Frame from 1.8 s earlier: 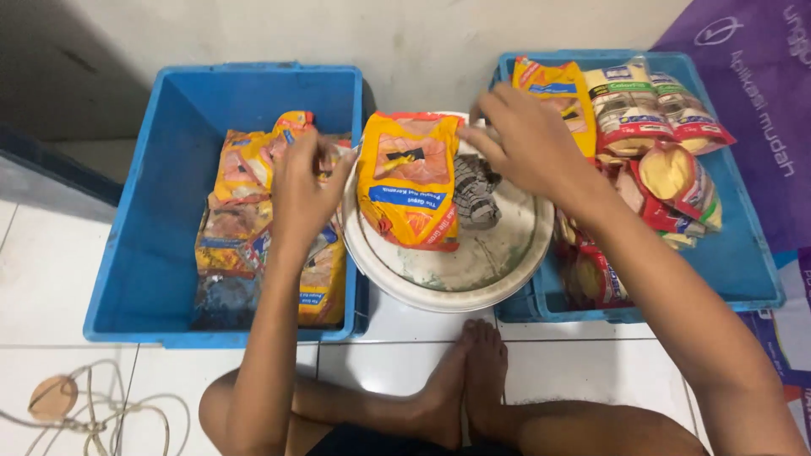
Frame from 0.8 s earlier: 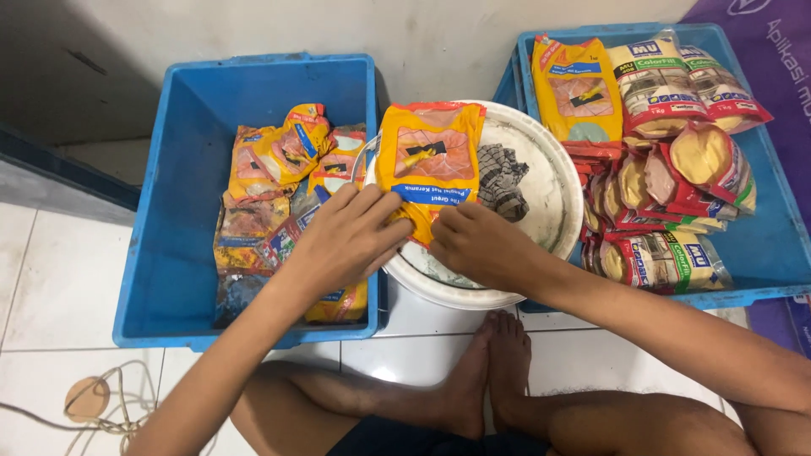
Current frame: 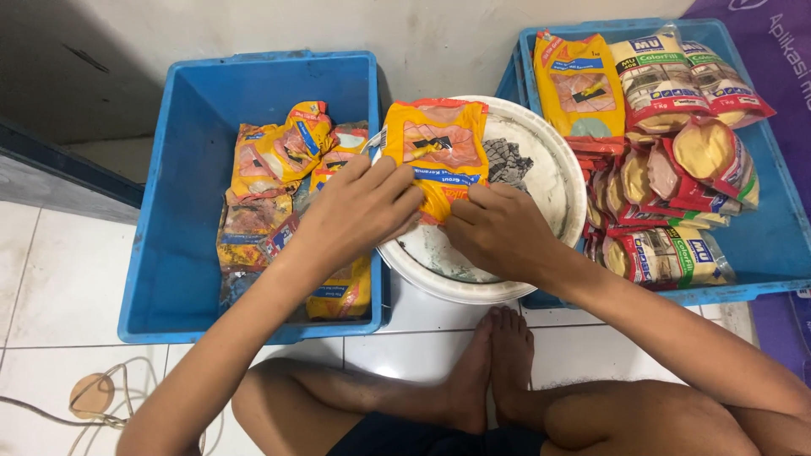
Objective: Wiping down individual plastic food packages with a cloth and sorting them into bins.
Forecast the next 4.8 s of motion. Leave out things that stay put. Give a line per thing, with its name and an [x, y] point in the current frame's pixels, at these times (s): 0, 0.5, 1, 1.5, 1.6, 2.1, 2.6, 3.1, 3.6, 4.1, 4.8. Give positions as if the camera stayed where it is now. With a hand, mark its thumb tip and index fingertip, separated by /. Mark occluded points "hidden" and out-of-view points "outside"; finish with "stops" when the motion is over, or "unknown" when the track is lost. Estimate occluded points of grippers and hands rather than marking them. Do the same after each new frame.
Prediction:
yellow tile grout packet: [435, 158] [444, 164] [455, 206] [459, 213] [459, 213] [453, 214] [459, 199] [468, 201] [457, 212] [455, 207] [457, 199]
gray checkered cloth: [506, 166] [506, 166] [506, 166] [506, 166] [506, 166] [506, 166] [506, 166] [578, 136] [434, 147] [405, 175] [465, 115]
left hand: [425, 208]/[406, 197] [395, 224]/[419, 225] [425, 282]/[413, 291] [421, 281]/[402, 265] [415, 205]/[410, 191] [432, 128]/[429, 123] [437, 112]/[432, 111] [414, 237]/[402, 235] [415, 268]/[407, 296] [405, 262]/[407, 295] [408, 270]/[409, 293]
right hand: [444, 230]/[457, 228] [456, 234]/[471, 240] [466, 287]/[477, 300] [511, 254]/[531, 266] [535, 154]/[549, 156] [508, 143]/[504, 135] [517, 115]/[513, 117] [576, 176]/[570, 128] [437, 174]/[431, 133] [407, 193]/[394, 157] [459, 121]/[472, 105]

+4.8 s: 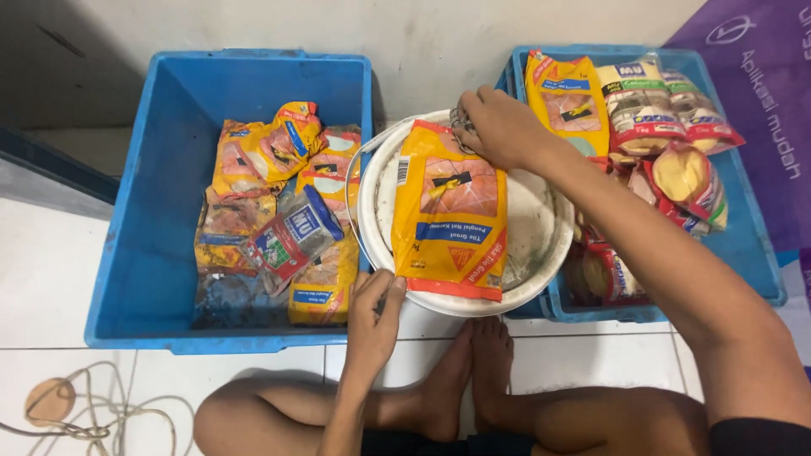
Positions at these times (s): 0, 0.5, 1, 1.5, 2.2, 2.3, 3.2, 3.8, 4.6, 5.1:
gray checkered cloth: [464, 128] [500, 157] [445, 181] [410, 193] [396, 187] [386, 234] [424, 224] [436, 224] [464, 215] [470, 150]
right hand: [455, 132]/[468, 117] [496, 170]/[504, 166] [424, 206]/[441, 171] [402, 206]/[405, 205] [392, 204]/[392, 180] [399, 263]/[387, 248] [437, 259]/[418, 236] [448, 257]/[431, 236] [469, 246]/[460, 223] [463, 170]/[463, 154]

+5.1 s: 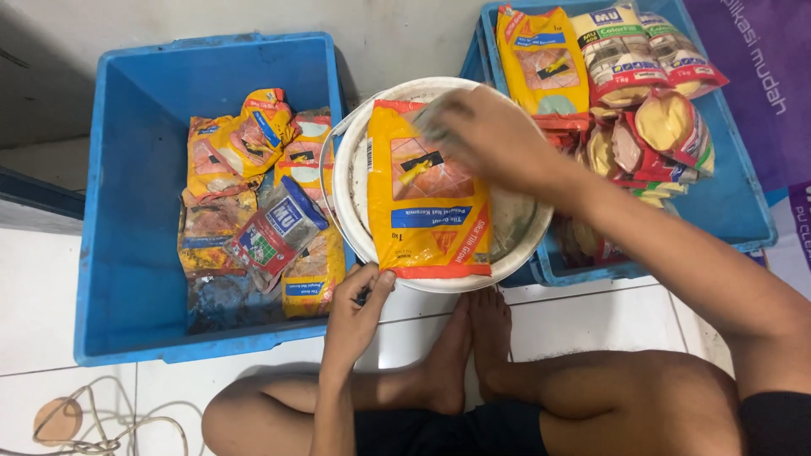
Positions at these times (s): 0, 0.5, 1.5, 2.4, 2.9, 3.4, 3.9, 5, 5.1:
gray checkered cloth: [438, 120] [463, 115] [408, 244] [429, 93] [424, 126] [461, 99] [425, 109] [423, 87] [426, 88]
left hand: [391, 273]/[387, 300] [392, 273]/[386, 298] [411, 137]/[418, 113] [401, 149]/[421, 114] [410, 140]/[414, 107] [371, 118]/[367, 77] stops
right hand: [433, 143]/[432, 126] [474, 133]/[458, 125] [433, 278]/[411, 271] [433, 118]/[433, 87] [434, 162]/[430, 127] [469, 127]/[458, 110] [420, 123]/[417, 95] [412, 105]/[420, 99] [426, 101]/[440, 96]

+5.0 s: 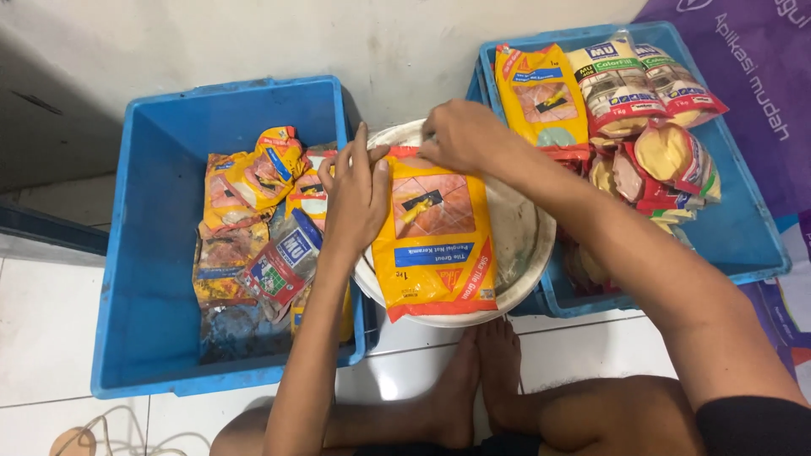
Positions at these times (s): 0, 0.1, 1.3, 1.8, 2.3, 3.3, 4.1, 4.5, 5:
gray checkered cloth: [430, 132] [432, 133] [477, 154] [469, 155] [496, 273] [458, 182] [463, 233] [415, 216] [443, 203]
right hand: [419, 149]/[427, 143] [432, 144]/[446, 139] [478, 185]/[476, 143] [485, 179]/[462, 153] [529, 295]/[482, 267] [482, 217]/[452, 200] [497, 248]/[468, 263] [438, 244]/[419, 232] [468, 220]/[433, 222]

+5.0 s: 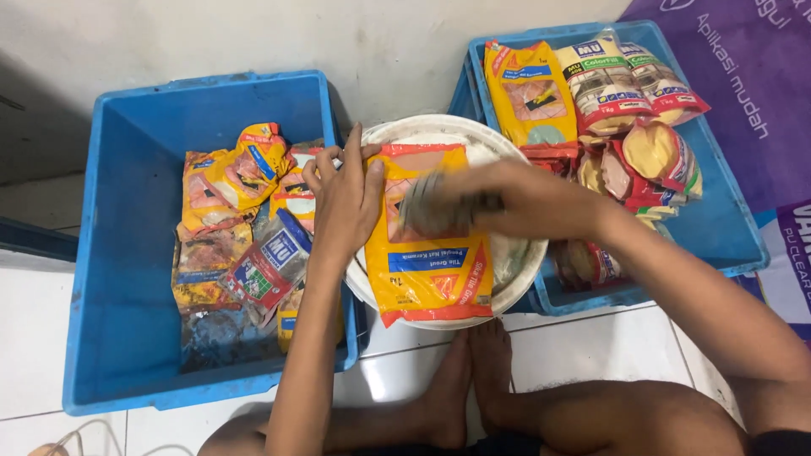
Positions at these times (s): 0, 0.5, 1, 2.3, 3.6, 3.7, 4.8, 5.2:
yellow tile grout packet: [426, 233] [426, 226] [427, 232] [443, 232] stops
gray checkered cloth: [437, 205] [395, 268] [449, 309] [425, 184] [430, 142] [430, 140] [445, 140] [418, 217]
left hand: [373, 164]/[361, 132] [365, 155]/[359, 126] [385, 163]/[386, 138] [379, 166]/[388, 152] [391, 170]/[390, 160] stops
right hand: [464, 223]/[427, 225] [439, 305]/[405, 307] [512, 328]/[474, 344] [456, 217]/[434, 212] [458, 149]/[466, 138] [429, 151]/[432, 143] [449, 166]/[442, 150] [429, 241]/[413, 226]

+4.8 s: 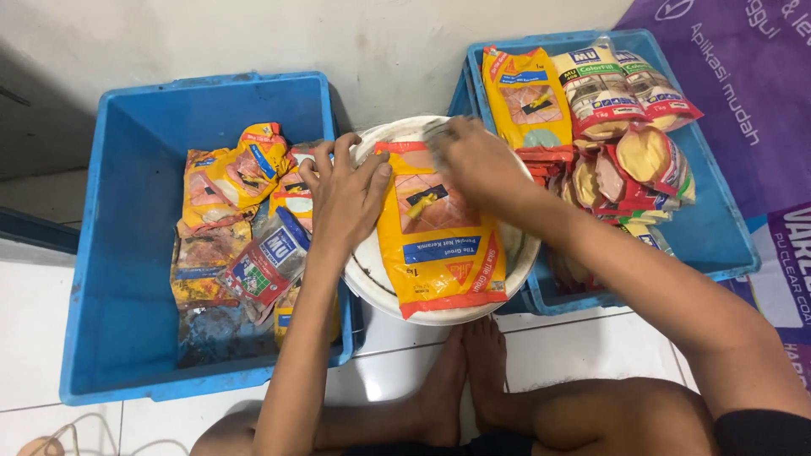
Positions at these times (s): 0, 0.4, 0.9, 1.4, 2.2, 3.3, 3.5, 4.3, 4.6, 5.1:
yellow tile grout packet: [440, 227] [440, 230] [439, 229] [433, 219] [431, 217] [439, 226] [440, 227] [434, 232] [439, 240] [443, 256]
gray checkered cloth: [441, 139] [413, 212] [413, 190] [386, 281] [407, 291] [438, 211] [464, 146] [453, 262] [487, 296] [420, 277]
left hand: [385, 161]/[390, 164] [386, 164]/[387, 163] [382, 167]/[390, 165] [366, 157]/[385, 163] [363, 153]/[384, 157] [372, 156]/[386, 157] [373, 158]/[385, 158] [408, 172]/[372, 129] [412, 185]/[369, 128] [410, 306]/[334, 272]
right hand: [445, 165]/[438, 149] [424, 236]/[408, 222] [407, 228]/[411, 173] [396, 306]/[390, 270] [422, 320]/[401, 284] [441, 237]/[441, 196] [459, 168]/[466, 141] [455, 297]/[455, 252] [501, 340]/[486, 302] [422, 315]/[410, 274]

